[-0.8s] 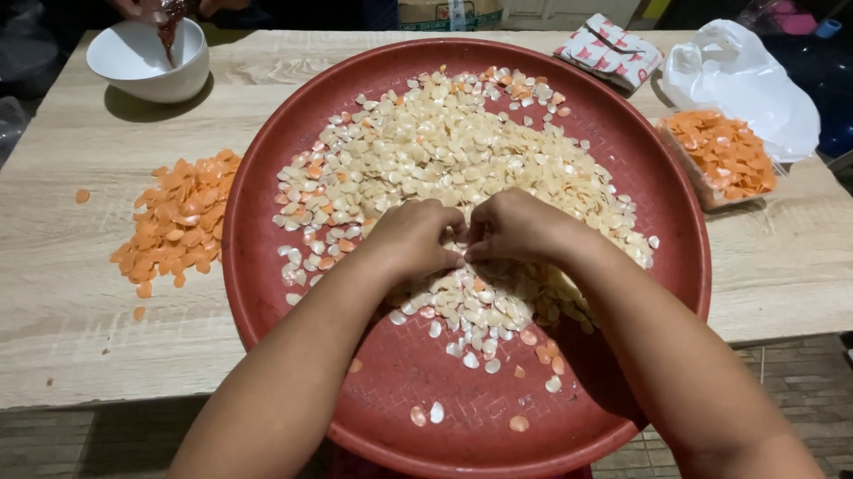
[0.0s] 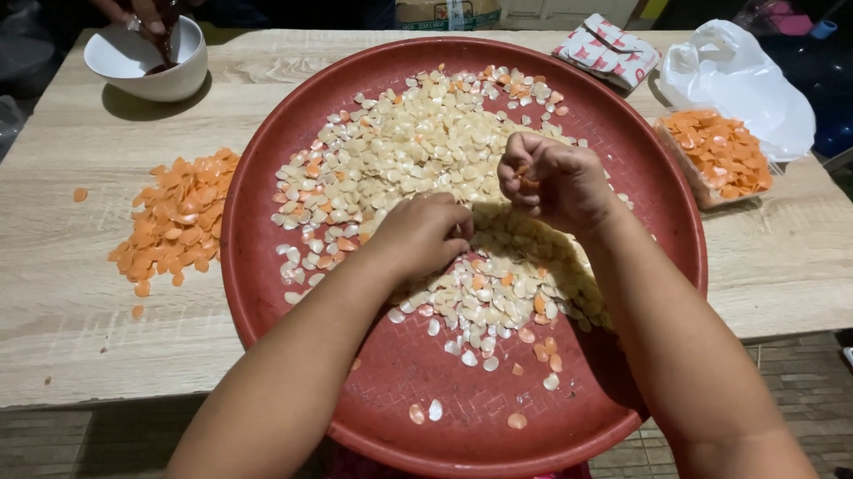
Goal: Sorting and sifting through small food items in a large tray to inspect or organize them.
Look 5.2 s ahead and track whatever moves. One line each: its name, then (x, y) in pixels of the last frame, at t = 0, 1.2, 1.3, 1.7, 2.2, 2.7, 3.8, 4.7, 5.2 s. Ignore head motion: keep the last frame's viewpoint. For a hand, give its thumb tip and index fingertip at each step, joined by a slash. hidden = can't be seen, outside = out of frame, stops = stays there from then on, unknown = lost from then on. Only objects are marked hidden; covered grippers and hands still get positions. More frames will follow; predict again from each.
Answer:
small bunch of orange chips: hidden hidden hidden hidden hidden hidden (403, 203) (397, 185) (395, 190)
left hand: (464, 247)/(464, 241) (440, 231)/(445, 229) (445, 257)/(444, 250) (456, 277)/(451, 268) (438, 204)/(441, 201) (432, 204)/(428, 202) (427, 177)/(422, 171) (415, 197)/(411, 191) (423, 222)/(425, 217)
right hand: (536, 175)/(527, 160) (579, 96)/(591, 138) (554, 128)/(565, 150) (503, 279)/(504, 264) (498, 284)/(494, 271) (516, 157)/(505, 169) (484, 221)/(497, 211) (545, 174)/(542, 155) (491, 202)/(489, 192)

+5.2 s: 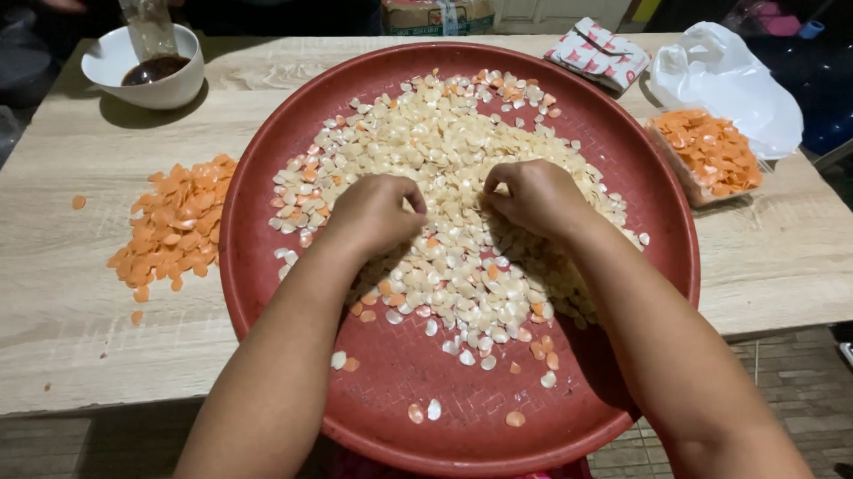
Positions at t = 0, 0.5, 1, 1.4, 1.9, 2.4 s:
small bunch of orange chips: hidden (542, 173) (549, 168) (556, 163) (594, 146) hidden
left hand: (420, 224)/(422, 219) (437, 251)/(436, 248) (399, 163)/(401, 172) (487, 253)/(495, 245) (497, 284)/(496, 278) (494, 270)/(491, 270)
right hand: (487, 204)/(485, 194) (527, 167)/(516, 160) (493, 218)/(488, 204) (532, 138)/(526, 133) (584, 110)/(568, 121) (569, 184)/(582, 180)

